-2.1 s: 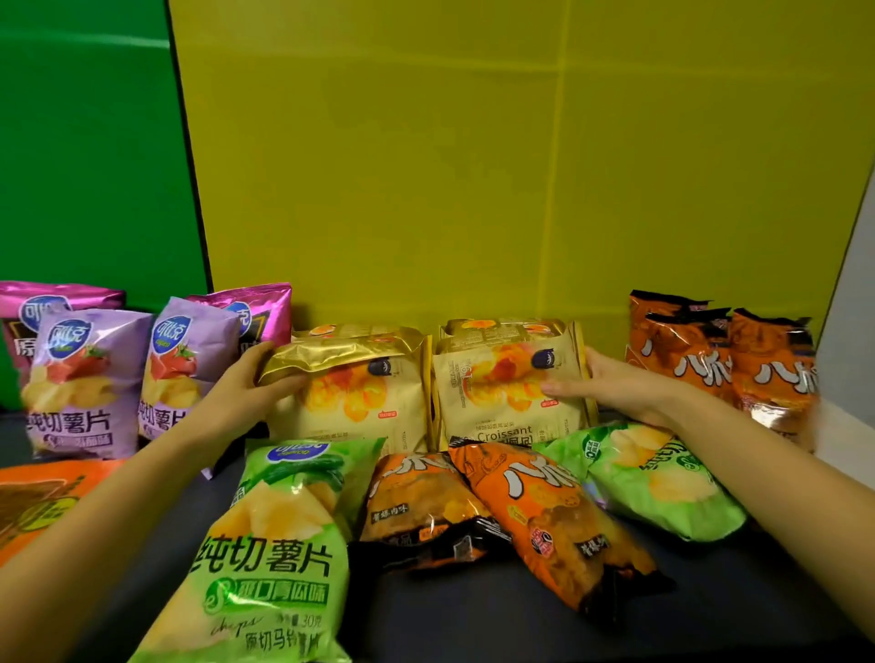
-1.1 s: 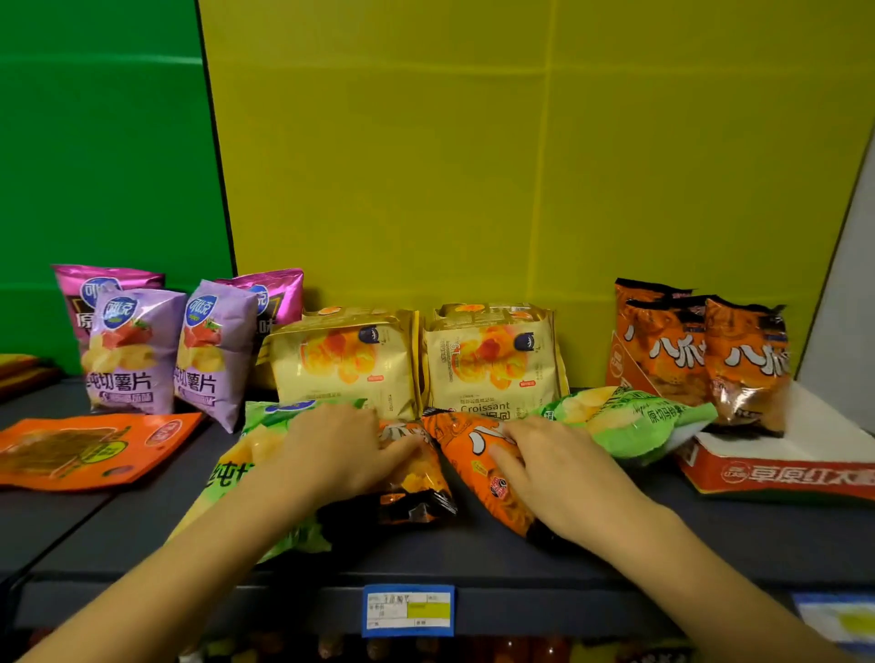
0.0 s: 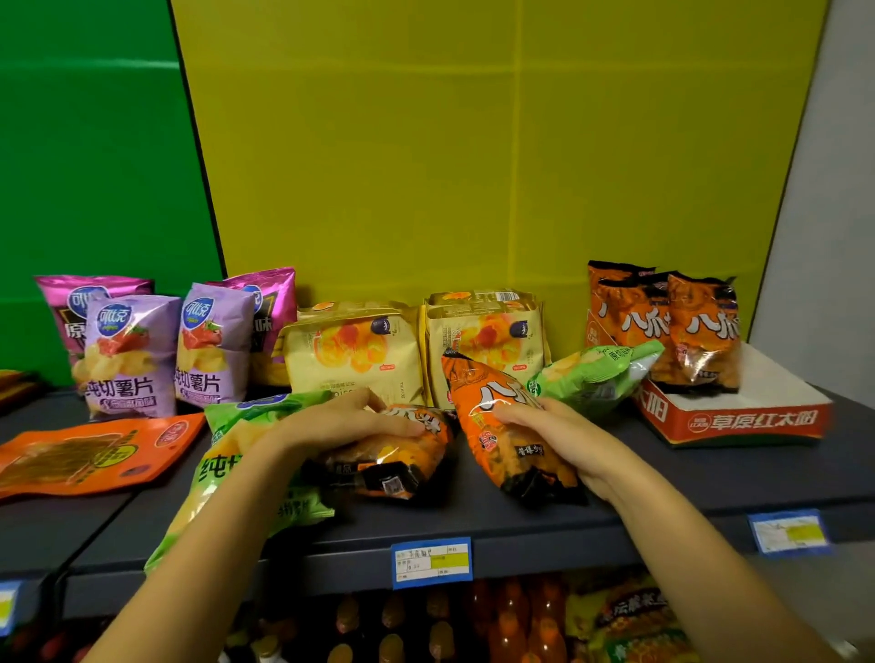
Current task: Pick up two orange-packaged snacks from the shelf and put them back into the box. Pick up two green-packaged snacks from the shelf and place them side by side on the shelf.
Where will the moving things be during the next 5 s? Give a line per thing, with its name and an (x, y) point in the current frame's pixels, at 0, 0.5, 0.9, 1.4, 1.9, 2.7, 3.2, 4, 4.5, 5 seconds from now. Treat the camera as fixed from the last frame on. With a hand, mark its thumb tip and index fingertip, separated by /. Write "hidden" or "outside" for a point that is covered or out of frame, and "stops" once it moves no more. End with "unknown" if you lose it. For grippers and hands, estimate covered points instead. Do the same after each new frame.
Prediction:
orange snack bag with black edges: (387, 451) (394, 433) (411, 354) (612, 237) (704, 322) (645, 340) (651, 343) stops
orange snack bag with black edges: (503, 427) (514, 388) (541, 345) (845, 263) outside (759, 344) (746, 346) stops
green potato chip bag: (239, 465) (239, 465) (239, 465) (239, 465) (239, 465) (239, 465) (239, 465) (239, 465) (266, 464) (286, 463)
green potato chip bag: (599, 377) (599, 377) (599, 377) (599, 377) (599, 377) (599, 377) (599, 377) (599, 377) (612, 416) (604, 431)
left hand: (430, 432)/(395, 416) (413, 425)/(408, 392) (435, 362)/(398, 310) (675, 258)/(591, 206) (787, 325)/(699, 284) (708, 355)/(647, 319) (706, 355)/(642, 313) (430, 434)/(418, 433) unknown
right hand: (488, 411)/(488, 406) (500, 372)/(504, 366) (537, 340)/(545, 317) (835, 256)/(846, 245) outside/(854, 279) (748, 349)/(786, 301) (745, 346)/(775, 297) (586, 336)/(585, 343) (558, 405)/(574, 407) (568, 410)/(557, 359)

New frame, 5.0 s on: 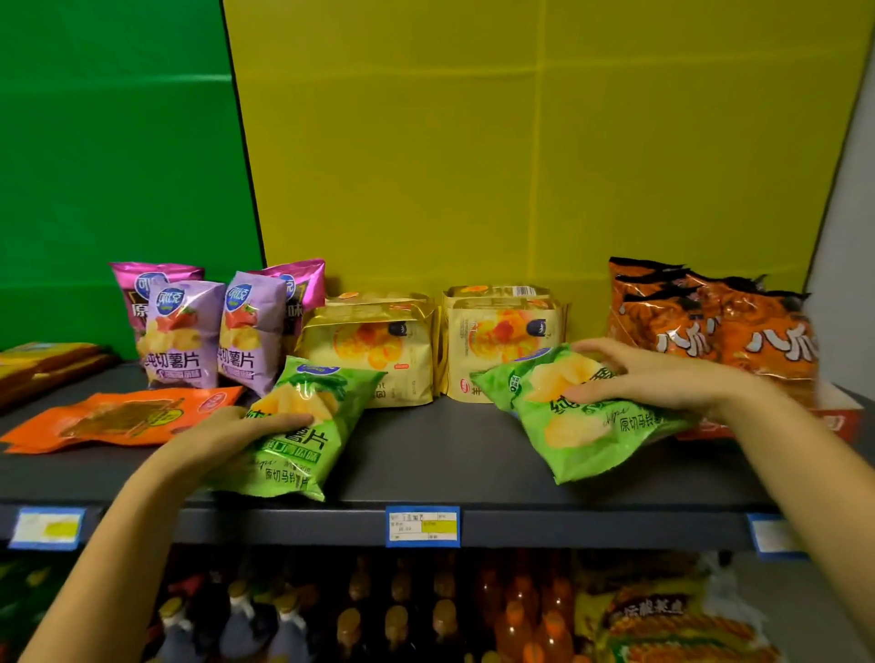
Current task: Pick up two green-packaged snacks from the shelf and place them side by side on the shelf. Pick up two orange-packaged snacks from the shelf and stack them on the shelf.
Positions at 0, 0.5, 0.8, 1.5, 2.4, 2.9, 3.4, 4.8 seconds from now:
green potato chip bag: (298, 428) (178, 413) outside outside (61, 344) outside outside outside
green potato chip bag: (581, 410) (416, 372) (295, 386) (82, 349) outside outside stops
flat orange spicy strip packet: (123, 418) (123, 418) (123, 418) (123, 418) (123, 418) (123, 418) (123, 418) (204, 477)
flat orange spicy strip packet: (109, 435) hidden hidden hidden hidden hidden hidden (94, 487)
left hand: (306, 423)/(288, 436) (196, 411)/(161, 409) outside (4, 361)/outside (111, 370)/(99, 339) (63, 384)/(61, 348) (94, 419)/(152, 410) (122, 420)/(155, 415)
right hand: (555, 392)/(558, 349) (412, 367)/(443, 311) (303, 381)/(347, 320) (176, 353)/(261, 306) (194, 372)/(264, 331) (213, 382)/(258, 357) (152, 426)/(178, 438) (243, 434)/(236, 438)

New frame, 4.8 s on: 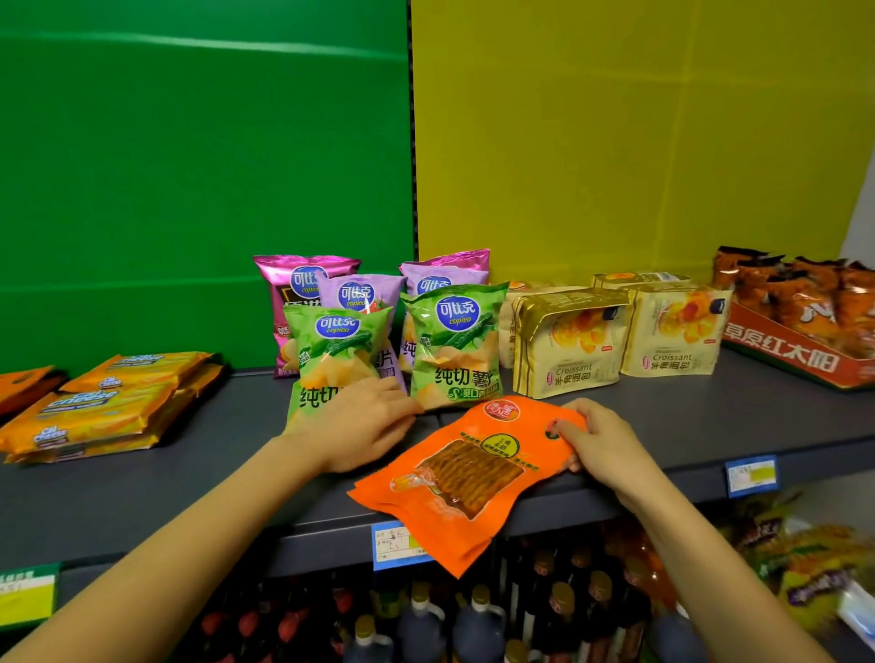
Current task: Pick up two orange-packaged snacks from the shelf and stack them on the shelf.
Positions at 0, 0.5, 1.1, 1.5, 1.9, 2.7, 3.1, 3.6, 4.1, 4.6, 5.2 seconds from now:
flat orange spicy strip packet: (474, 472) (504, 466) (540, 404) (528, 365) (374, 354) outside outside outside outside stops
flat orange spicy strip packet: (444, 489) (480, 485) (496, 387) (447, 359) (124, 420) outside outside outside outside outside hidden
left hand: (415, 421)/(413, 415) (466, 423)/(450, 449) (494, 393)/(488, 376) (454, 355)/(449, 332) (68, 423)/(76, 402) outside outside outside outside outside outside
right hand: (553, 419)/(549, 423) (589, 417)/(580, 416) (575, 399)/(564, 395) (558, 353)/(553, 334) (397, 333)/(389, 312) outside outside outside outside/(11, 389) outside outside

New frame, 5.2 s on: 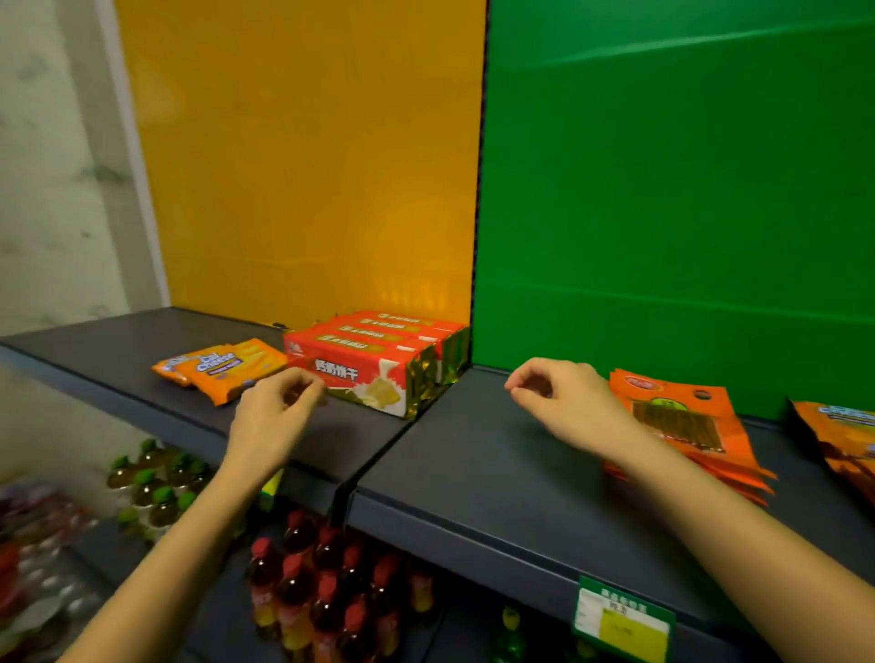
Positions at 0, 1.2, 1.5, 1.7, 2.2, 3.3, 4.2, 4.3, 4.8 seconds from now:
Cal Cheese wafer pack: (191, 364) (182, 360) (198, 356) (200, 352) (230, 349) (184, 286) (610, 399) (670, 415) outside
Cal Cheese wafer pack: (235, 369) (219, 369) (234, 372) (244, 381) (227, 384) (235, 378) (808, 659) outside outside
left hand: (325, 380)/(328, 399) (173, 354)/(152, 348) (198, 363)/(175, 356) (178, 352)/(173, 346) (222, 341)/(208, 340) (182, 280)/(181, 268) (570, 365)/(576, 360) (624, 374)/(625, 370) (852, 374)/(827, 364)
right hand: (511, 389)/(501, 389) (203, 375)/(240, 336) (205, 369)/(254, 337) (220, 363)/(261, 338) (195, 359)/(275, 351) (229, 345)/(266, 338) (873, 655)/(863, 637) outside outside

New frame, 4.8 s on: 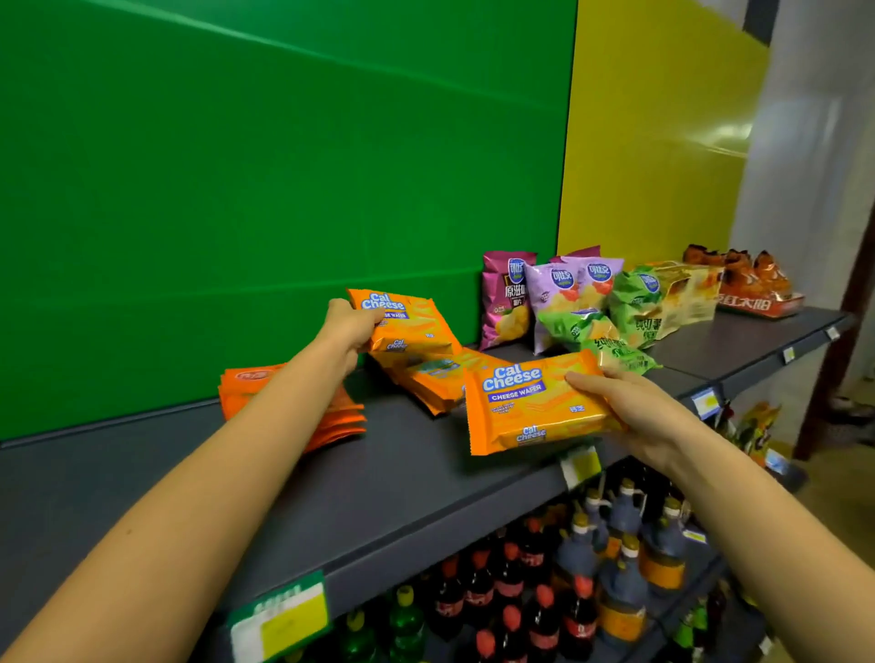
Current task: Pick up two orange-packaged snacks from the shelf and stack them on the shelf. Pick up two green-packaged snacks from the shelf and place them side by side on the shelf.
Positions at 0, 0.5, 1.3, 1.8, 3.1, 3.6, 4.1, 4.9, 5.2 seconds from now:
Cal Cheese wafer pack: (537, 401) (468, 357) (458, 359) (443, 360) stops
lilac potato chip bag: (554, 294) (554, 294) (554, 294) (554, 294) (554, 294) (562, 292) (560, 287) (598, 281) (598, 281)
lilac potato chip bag: (596, 280) (596, 280) (596, 280) (596, 280) (596, 280) (618, 277) (627, 273) (726, 246) (726, 246)
left hand: (384, 314)/(372, 311) (390, 322)/(361, 322) (421, 345)/(429, 358) (411, 360)/(429, 361) (556, 298)/(553, 298) (566, 291)/(554, 296) (563, 290)/(538, 276) (585, 303)/(547, 319) (648, 318)/(568, 340)
right hand: (561, 376)/(559, 376) (483, 330)/(480, 331) (489, 330)/(476, 348) (470, 337)/(446, 357) (660, 252)/(659, 247) (620, 261)/(608, 256) (607, 274)/(593, 260) (660, 262)/(649, 246) (645, 323)/(644, 285)

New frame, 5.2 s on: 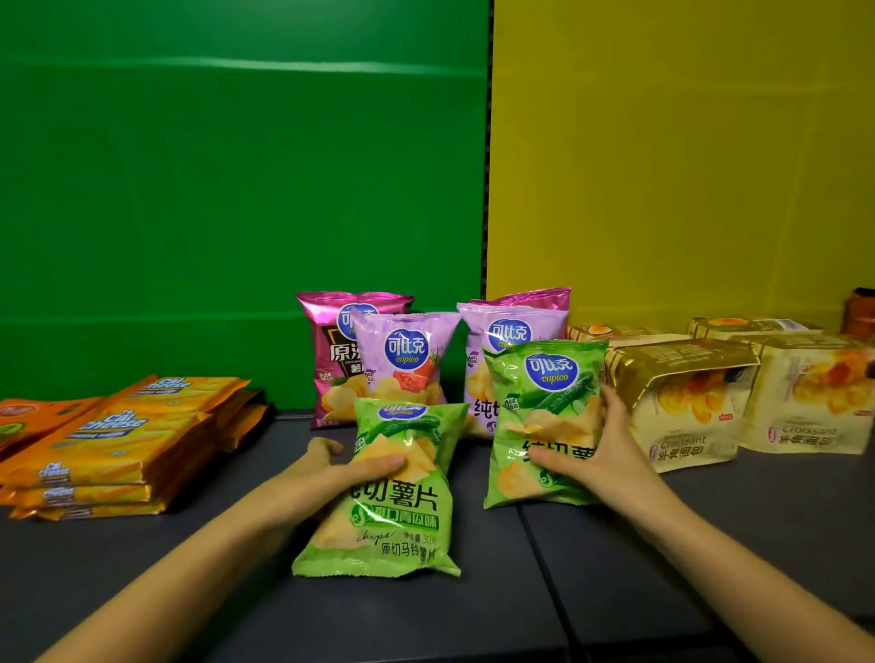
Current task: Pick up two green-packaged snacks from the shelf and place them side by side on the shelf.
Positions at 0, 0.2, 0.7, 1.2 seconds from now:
green potato chip bag: (390, 488) (398, 491) (383, 416) (394, 402)
green potato chip bag: (547, 424) (533, 425) (531, 423) (514, 408)
left hand: (399, 465)/(360, 452) (410, 486)/(371, 444) (387, 437)/(341, 398) (413, 431)/(373, 388)
right hand: (524, 455)/(589, 372) (515, 465)/(566, 391) (520, 456)/(563, 397) (504, 440)/(547, 398)

